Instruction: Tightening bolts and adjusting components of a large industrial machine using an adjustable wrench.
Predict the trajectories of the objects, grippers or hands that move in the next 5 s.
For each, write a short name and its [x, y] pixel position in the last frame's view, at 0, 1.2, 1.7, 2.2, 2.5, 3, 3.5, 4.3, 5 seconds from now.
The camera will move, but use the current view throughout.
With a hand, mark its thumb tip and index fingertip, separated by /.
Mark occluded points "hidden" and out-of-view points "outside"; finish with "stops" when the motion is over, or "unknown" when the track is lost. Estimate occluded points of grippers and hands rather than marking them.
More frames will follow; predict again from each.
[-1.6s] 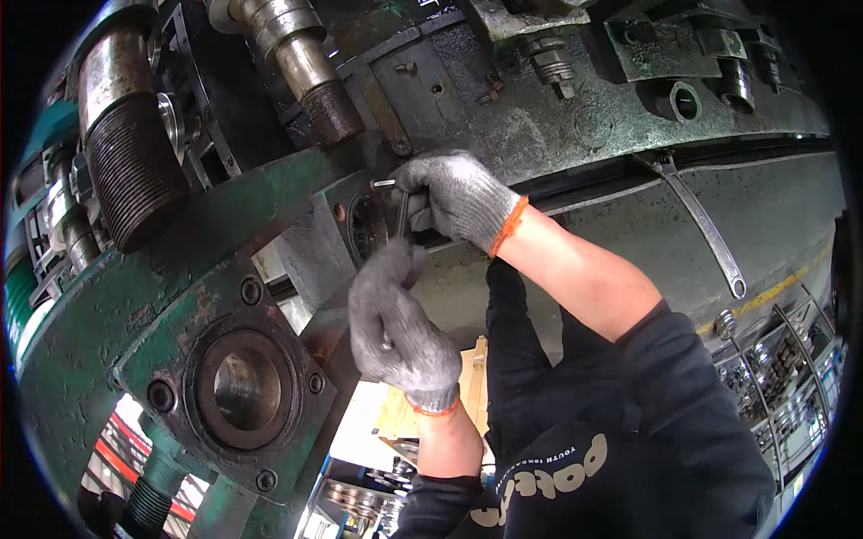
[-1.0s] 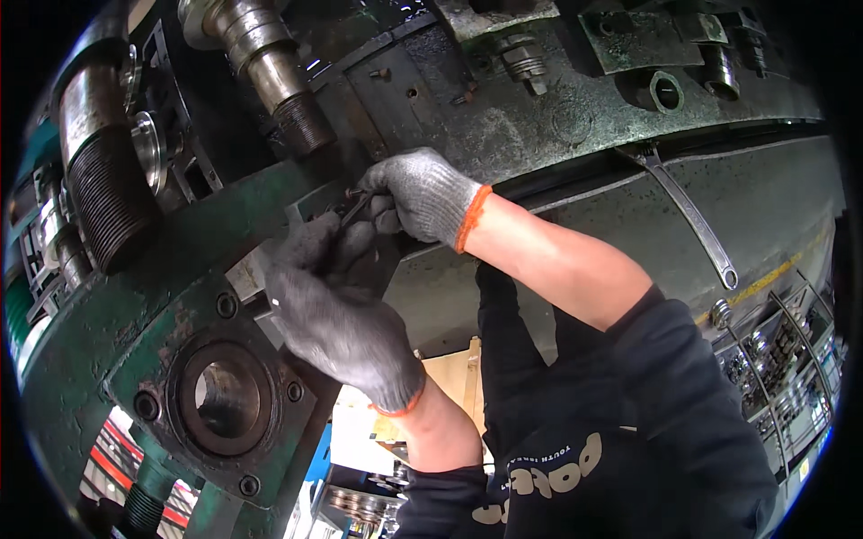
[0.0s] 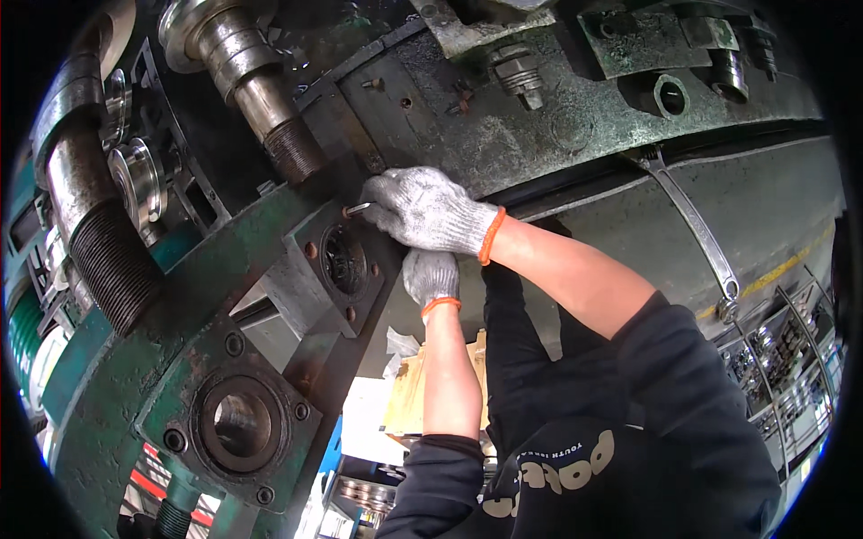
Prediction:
long L-shaped hex key: [369, 206] [333, 245] [316, 200] [328, 177] [315, 187] [409, 251] [424, 240] [325, 207] [337, 252]
left hand: [440, 245]/[434, 246] [258, 289]/[282, 272] [222, 166]/[259, 175] [219, 115]/[259, 130] [225, 157]/[250, 165] [429, 287]/[413, 280] [444, 260]/[436, 256] [223, 161]/[233, 161] [285, 301]/[292, 279]
right hand: [375, 213]/[377, 201] [365, 192]/[367, 208] [362, 197]/[360, 215] [357, 190]/[355, 212] [352, 194]/[353, 216] [361, 209]/[372, 203] [389, 198]/[399, 192] [359, 203]/[358, 219] [352, 209]/[353, 231]

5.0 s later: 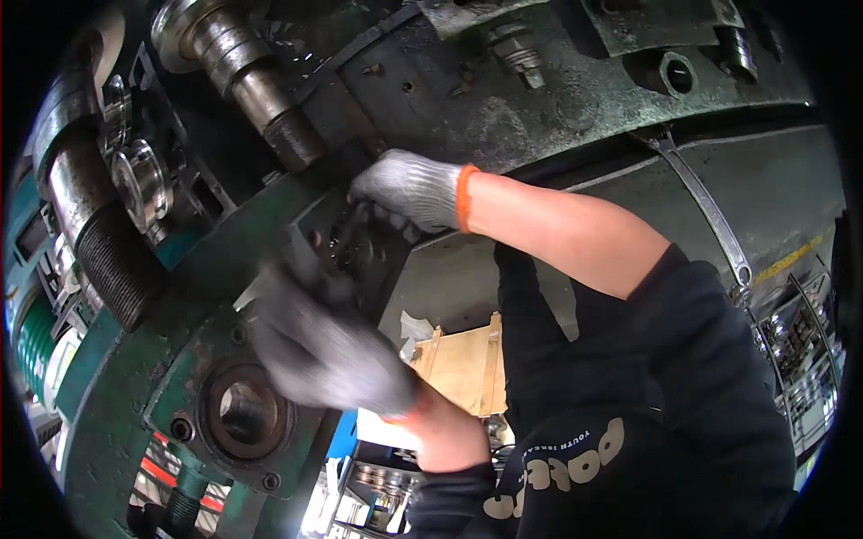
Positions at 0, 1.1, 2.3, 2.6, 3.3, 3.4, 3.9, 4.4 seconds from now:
long L-shaped hex key: [343, 236] [418, 257] [416, 240] [374, 187] [342, 220] [330, 181] [360, 257] [371, 185]
left hand: [288, 286]/[296, 263] [431, 333]/[442, 333] [443, 275]/[431, 262] [452, 230]/[437, 224] [297, 268]/[259, 233] [270, 188]/[243, 156] [330, 314]/[321, 288] [458, 240]/[445, 230]
right hand: [359, 192]/[360, 214] [387, 179]/[399, 201] [367, 187]/[376, 186] [376, 194]/[390, 187] [367, 181]/[373, 208] [368, 177]/[372, 200] [371, 187]/[376, 214] [379, 195]/[387, 188]

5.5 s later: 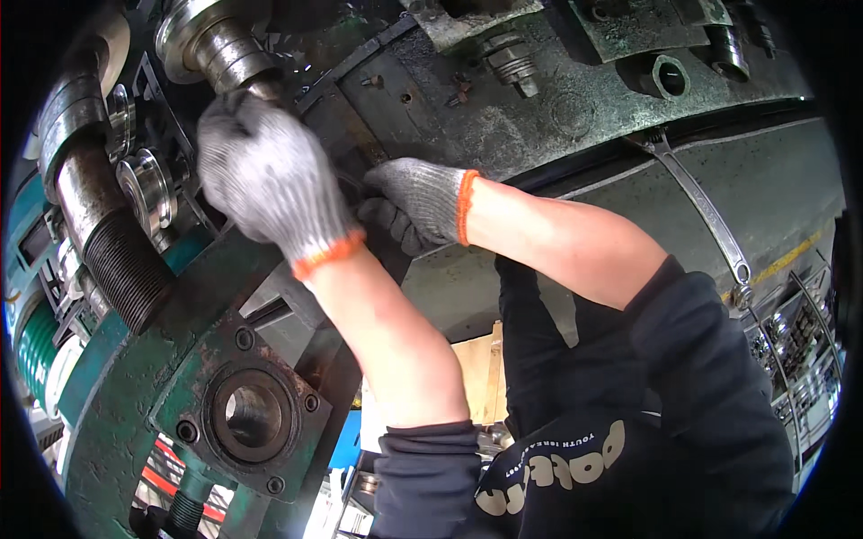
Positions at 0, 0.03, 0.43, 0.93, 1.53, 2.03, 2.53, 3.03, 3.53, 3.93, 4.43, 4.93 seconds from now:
long L-shaped hex key: [345, 179] [340, 181] [388, 270] [365, 206] [348, 254] [338, 186] [418, 241] [440, 244] [330, 226] [326, 176] [423, 286] [376, 263]
left hand: [256, 126]/[241, 117] [250, 121]/[238, 115] [391, 349]/[382, 329] [446, 239]/[438, 238] [328, 295]/[300, 276] [245, 127]/[242, 120] [444, 273]/[434, 264] [456, 301]/[447, 292] [284, 253]/[253, 227] [241, 135]/[234, 130] [434, 343]/[419, 322] [376, 293]/[345, 266]
right hand: [365, 191]/[364, 211] [362, 195]/[361, 216] [375, 202]/[385, 224] [374, 215]/[383, 203] [373, 195]/[379, 220] [362, 192]/[359, 215] [370, 208]/[385, 205] [407, 179]/[430, 190] [368, 190]/[375, 216] [361, 189]/[361, 214] [380, 222]/[398, 223] [372, 195]/[378, 218]

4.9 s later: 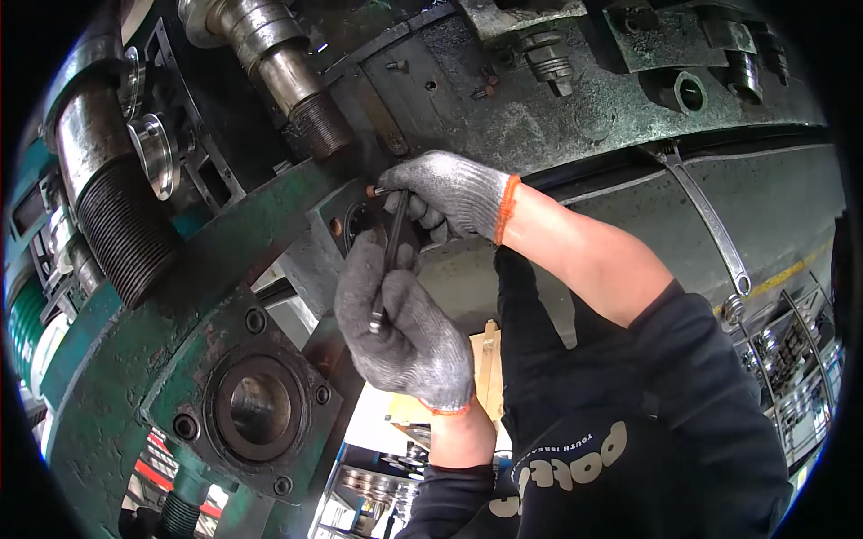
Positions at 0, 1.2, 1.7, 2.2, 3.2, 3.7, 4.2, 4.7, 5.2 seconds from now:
long L-shaped hex key: [392, 251] [429, 245] [383, 191] [428, 260] [410, 256] [394, 179] [491, 188] [456, 179] [451, 176]
left hand: [396, 281]/[366, 250] [470, 273]/[465, 269] [453, 218]/[430, 215] [438, 332]/[422, 314] [415, 326]/[414, 304] [462, 225]/[449, 222] [448, 185]/[457, 172] [407, 177]/[413, 164] [399, 178]/[406, 155]
right hand: [388, 181]/[393, 205] [400, 200]/[410, 187] [396, 196]/[406, 183] [409, 170]/[419, 196] [396, 187]/[405, 212] [407, 180]/[411, 174] [573, 162]/[556, 166] [518, 124]/[522, 143] [518, 152]/[509, 152]

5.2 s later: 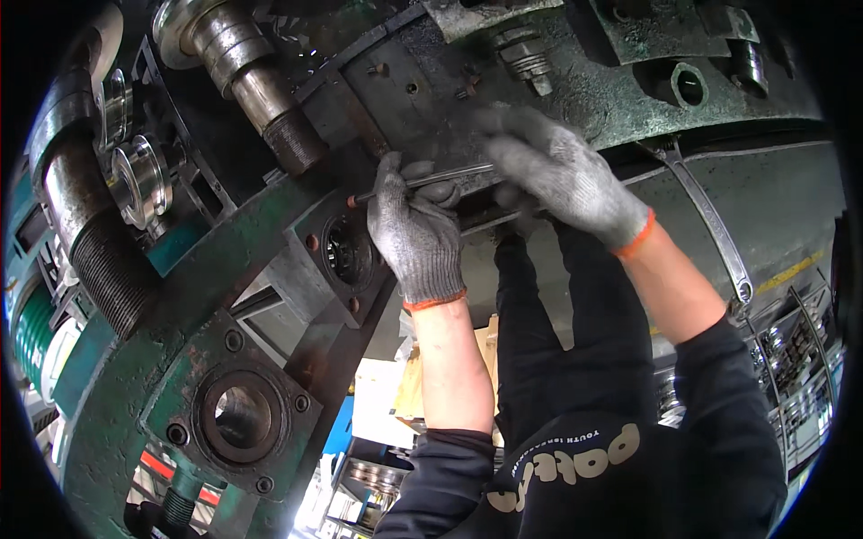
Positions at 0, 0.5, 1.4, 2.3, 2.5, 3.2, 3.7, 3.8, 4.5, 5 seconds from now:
long L-shaped hex key: [438, 177] [445, 162] [443, 162] [448, 160] [455, 165] [487, 168] [587, 196] [590, 188] [559, 286] [595, 161]
small rusty socket bolt: [352, 201] [357, 194] [358, 193] [357, 196] [359, 194] [394, 167] [486, 91] stops
left hand: [387, 179]/[396, 154] [395, 172]/[391, 148] [397, 175]/[390, 143] [400, 177]/[394, 155] [401, 177]/[397, 152] [406, 170]/[419, 155] [497, 138]/[501, 135] [503, 163]/[503, 158] [527, 293]/[526, 270] [535, 265]/[515, 240]
right hand: [505, 153]/[496, 152] [524, 138]/[522, 123] [516, 139]/[509, 134] [530, 164]/[515, 159] [530, 182]/[514, 170] [563, 181]/[559, 163] [628, 256]/[625, 249] [624, 251]/[623, 250] [601, 263]/[602, 244] [583, 201]/[587, 191]

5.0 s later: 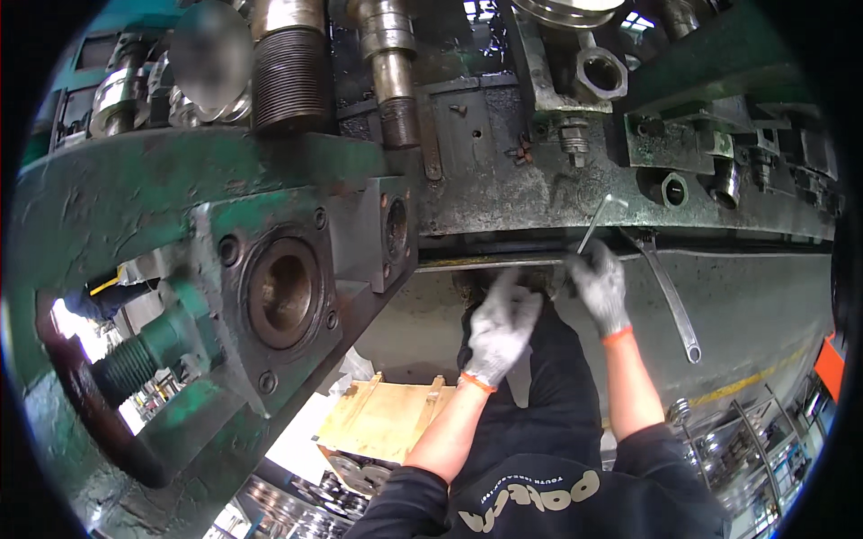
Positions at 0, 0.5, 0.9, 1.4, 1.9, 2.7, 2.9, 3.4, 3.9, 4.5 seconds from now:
long L-shaped hex key: [593, 225] [600, 188] stops
large steel adjustable wrench: [667, 291] [661, 280] [674, 290] [525, 409] [440, 464] [402, 422] [418, 407] [401, 433] [414, 411] [437, 408]
left hand: [525, 300]/[513, 276] [263, 428]/[250, 417] [130, 480]/[95, 436] [102, 483]/[95, 400] [103, 499]/[98, 385] [88, 493]/[93, 385] [79, 482]/[98, 408] [94, 468]/[105, 399] [93, 487]/[93, 388] [91, 473]/[93, 380]
right hand: [572, 261]/[575, 257] [661, 280]/[674, 264] [675, 304]/[677, 298] [530, 349]/[528, 345] [446, 384]/[445, 384] [411, 351]/[421, 350] [413, 343]/[421, 343] [407, 363]/[413, 358] [409, 342]/[412, 344] [425, 346]/[434, 347]

